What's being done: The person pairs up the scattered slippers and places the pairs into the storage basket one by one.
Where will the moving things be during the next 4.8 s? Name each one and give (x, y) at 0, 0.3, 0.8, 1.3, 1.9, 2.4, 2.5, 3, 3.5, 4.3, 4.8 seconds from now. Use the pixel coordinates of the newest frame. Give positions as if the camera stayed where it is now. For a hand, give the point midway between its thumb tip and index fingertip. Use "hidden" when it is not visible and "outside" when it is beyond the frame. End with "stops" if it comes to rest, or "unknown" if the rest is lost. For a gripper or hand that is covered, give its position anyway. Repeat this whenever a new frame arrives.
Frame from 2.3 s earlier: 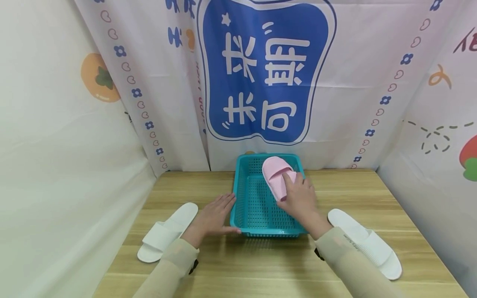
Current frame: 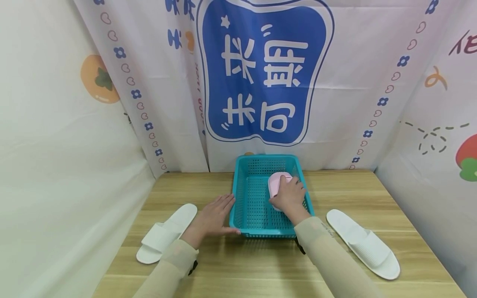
right hand: (270, 187) (270, 188) (270, 188) (269, 189) (269, 187) (271, 183) (271, 182) (273, 181) (278, 179) (295, 179) (307, 182)

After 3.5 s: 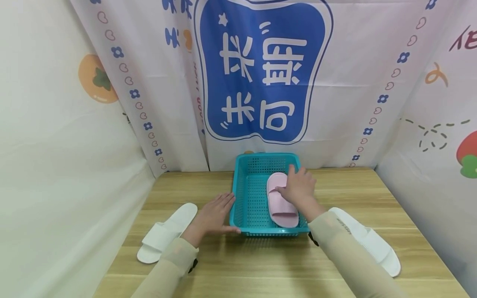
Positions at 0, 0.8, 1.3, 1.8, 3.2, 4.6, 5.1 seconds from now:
right hand: (277, 178) (294, 178) (307, 181) (316, 187) (345, 213) (359, 238) (362, 244)

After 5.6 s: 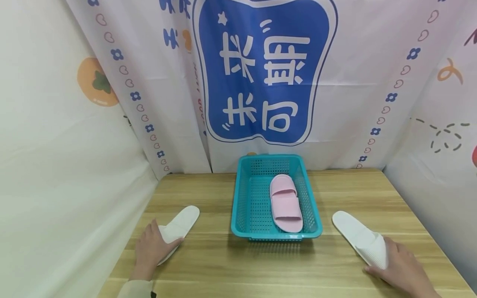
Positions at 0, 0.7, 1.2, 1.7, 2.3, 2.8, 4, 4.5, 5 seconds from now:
white slipper: (171, 233) (172, 233) (172, 233) (172, 233) (172, 231) (172, 228) (174, 218) (176, 214) (179, 210)
white slipper: (369, 246) (369, 244) (369, 244) (369, 244) (369, 243) (370, 237) (373, 221) (372, 217) (371, 212)
left hand: (162, 229) (163, 234) (163, 234) (163, 235) (162, 235) (163, 231) (164, 222) (165, 219) (168, 214)
right hand: (367, 252) (366, 252) (367, 251) (367, 251) (367, 249) (368, 245) (375, 230) (374, 224) (373, 218)

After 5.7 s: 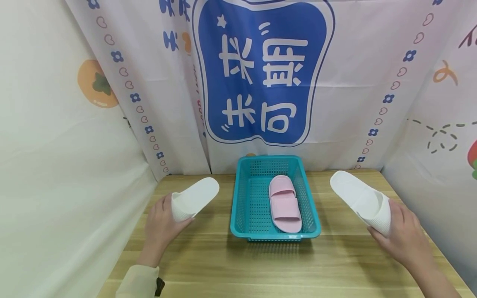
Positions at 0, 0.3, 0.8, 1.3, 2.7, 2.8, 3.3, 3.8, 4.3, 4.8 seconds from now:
white slipper: (188, 203) (192, 200) (199, 196) (210, 192) (230, 192) (232, 192) (237, 193) (242, 195) (246, 194) (251, 194)
white slipper: (368, 206) (368, 204) (365, 200) (360, 197) (344, 191) (344, 191) (339, 192) (336, 192) (331, 192) (324, 193)
left hand: (177, 206) (180, 203) (187, 200) (196, 196) (215, 195) (217, 195) (223, 196) (226, 197) (230, 195) (236, 195)
right hand: (372, 214) (373, 212) (371, 208) (366, 204) (353, 196) (352, 196) (347, 197) (344, 198) (339, 199) (332, 200)

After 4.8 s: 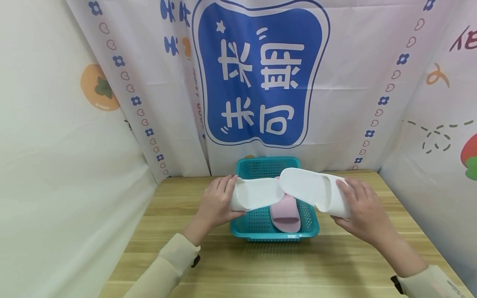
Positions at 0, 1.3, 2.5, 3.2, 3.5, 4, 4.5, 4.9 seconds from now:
white slipper: (250, 195) (256, 195) (255, 198) (255, 199) (257, 200) (257, 202) stops
white slipper: (322, 192) (306, 196) (297, 199) (295, 201) (293, 202) (292, 203) stops
left hand: (235, 195) (242, 195) (248, 196) (251, 197) (253, 198) (255, 200) (257, 202) (258, 203)
right hand: (330, 199) (314, 202) (306, 205) (302, 206) (300, 207) (298, 208) stops

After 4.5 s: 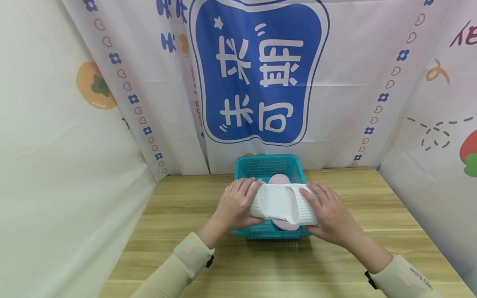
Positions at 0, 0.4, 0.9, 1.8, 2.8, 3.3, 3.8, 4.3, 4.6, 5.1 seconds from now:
white slipper: (259, 201) (259, 202) (261, 203) (263, 204) (264, 205) (264, 206) (263, 208) stops
white slipper: (291, 203) (290, 204) (290, 204) (289, 205) (288, 206) (287, 207) (288, 209) (288, 212) stops
left hand: (257, 201) (257, 202) (259, 203) (262, 204) (263, 204) (262, 205) (262, 207) stops
right hand: (296, 209) (295, 209) (293, 209) (288, 210) (286, 211) (286, 211) (285, 217) (286, 224) stops

